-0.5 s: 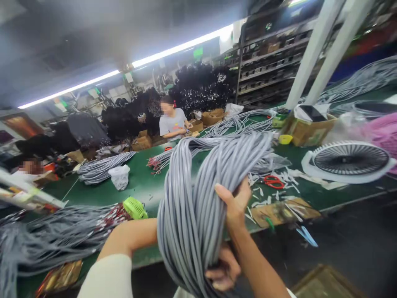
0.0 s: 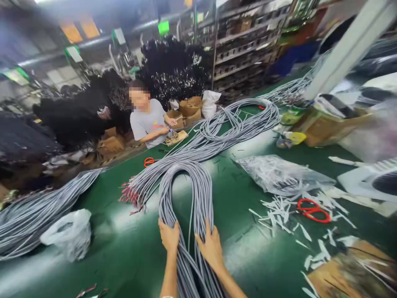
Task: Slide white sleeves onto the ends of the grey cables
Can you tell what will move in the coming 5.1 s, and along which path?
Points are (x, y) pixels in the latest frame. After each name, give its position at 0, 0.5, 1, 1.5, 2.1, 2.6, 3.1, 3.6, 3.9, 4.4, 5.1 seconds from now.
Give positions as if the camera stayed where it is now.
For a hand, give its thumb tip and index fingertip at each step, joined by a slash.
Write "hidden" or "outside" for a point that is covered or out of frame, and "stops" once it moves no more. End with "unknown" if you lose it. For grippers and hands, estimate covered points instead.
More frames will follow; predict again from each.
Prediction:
bundle of grey cables: (189, 228) (188, 231) (193, 258) (201, 275) (206, 282) (207, 246) (200, 210) stops
right hand: (198, 234)/(205, 221) (203, 239)/(207, 219) (204, 244)/(209, 227) outside outside (232, 237)/(221, 223) (231, 183)/(228, 174) (214, 162)/(215, 157) (208, 165)/(210, 159) (211, 175)/(206, 170) (232, 181)/(229, 169)

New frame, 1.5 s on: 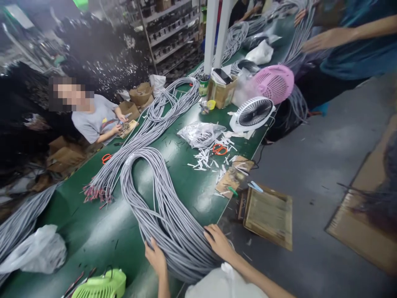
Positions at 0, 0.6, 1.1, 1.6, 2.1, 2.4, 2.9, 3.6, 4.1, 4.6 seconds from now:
bundle of grey cables: (163, 219) (159, 225) (150, 184) (152, 158) (171, 152) stops
left hand: (149, 239)/(145, 241) (152, 240)/(148, 242) (175, 180)/(172, 176) (180, 168)/(173, 164) (183, 168)/(176, 164) (182, 168)/(176, 164) (187, 170)/(177, 166) (188, 170)/(179, 165) (181, 165)/(176, 161) (176, 158)/(168, 156)
right hand: (205, 230)/(201, 228) (204, 221)/(199, 219) (183, 189)/(175, 183) (176, 153)/(174, 147) (164, 142)/(165, 138) (159, 145)/(160, 141) (163, 152)/(159, 150) (177, 151)/(174, 143) (195, 158)/(192, 155) (201, 132)/(200, 135)

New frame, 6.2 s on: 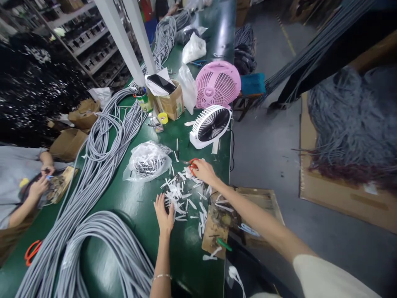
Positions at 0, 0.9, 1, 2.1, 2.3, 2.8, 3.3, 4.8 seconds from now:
orange-handled scissors: (194, 167) (199, 161) stops
pile of loose white sleeves: (180, 195) (179, 201) (180, 200) (183, 201) (183, 199) (171, 200) (184, 199) (181, 226)
left hand: (169, 204)/(165, 194) (183, 220)/(172, 206) (180, 215)/(166, 202) (177, 204)/(164, 194) (180, 203)/(167, 192) (177, 202)/(160, 192) (173, 197)/(164, 189) (175, 239)/(176, 226)
right hand: (194, 168)/(191, 166) (175, 167)/(176, 170) (184, 161)/(184, 162) (186, 161)/(181, 156) (178, 163)/(174, 164) (174, 198)/(168, 194) (203, 188)/(199, 189) (183, 230)/(176, 223)

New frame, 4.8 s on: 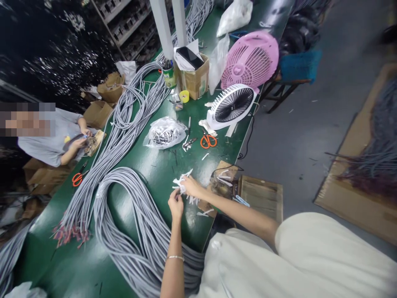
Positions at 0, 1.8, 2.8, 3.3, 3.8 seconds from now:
bundle of grey cables: (136, 232) (157, 249) (160, 252) (162, 245) (166, 244)
right hand: (186, 191)/(180, 186) (199, 247)/(197, 244) (210, 258)/(205, 248) (197, 256)/(198, 237) (201, 259)/(202, 234)

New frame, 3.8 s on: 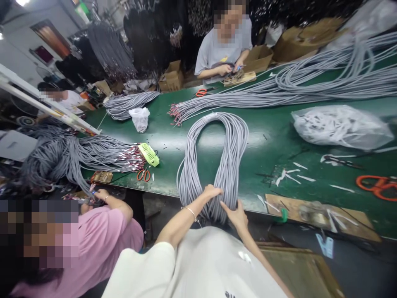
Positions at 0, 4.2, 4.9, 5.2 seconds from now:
bundle of grey cables: (214, 170) (204, 160) (204, 157) (208, 158)
left hand: (222, 193)/(216, 190) (163, 159)/(160, 157) (238, 163)/(220, 153) (238, 162)/(221, 156)
right hand: (222, 200)/(233, 199) (271, 147)/(263, 147) (236, 114)/(233, 120) (230, 115)/(230, 119)

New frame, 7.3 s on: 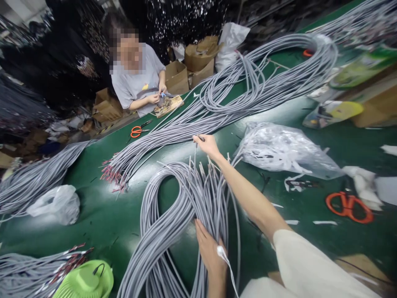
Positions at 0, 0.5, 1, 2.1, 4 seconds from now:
bundle of grey cables: (183, 228) (190, 282) stops
single grey cable: (196, 145) (233, 211) (231, 215) hidden hidden
single grey cable: hidden hidden hidden (196, 171) (231, 285)
left hand: (212, 236)/(198, 219) (220, 201)/(226, 200) (235, 201)/(232, 209) (236, 229)/(235, 234) outside/(237, 284)
right hand: (193, 136)/(195, 145) (248, 227)/(236, 212) (236, 222)/(228, 218) (197, 176)/(194, 174) outside/(256, 296)

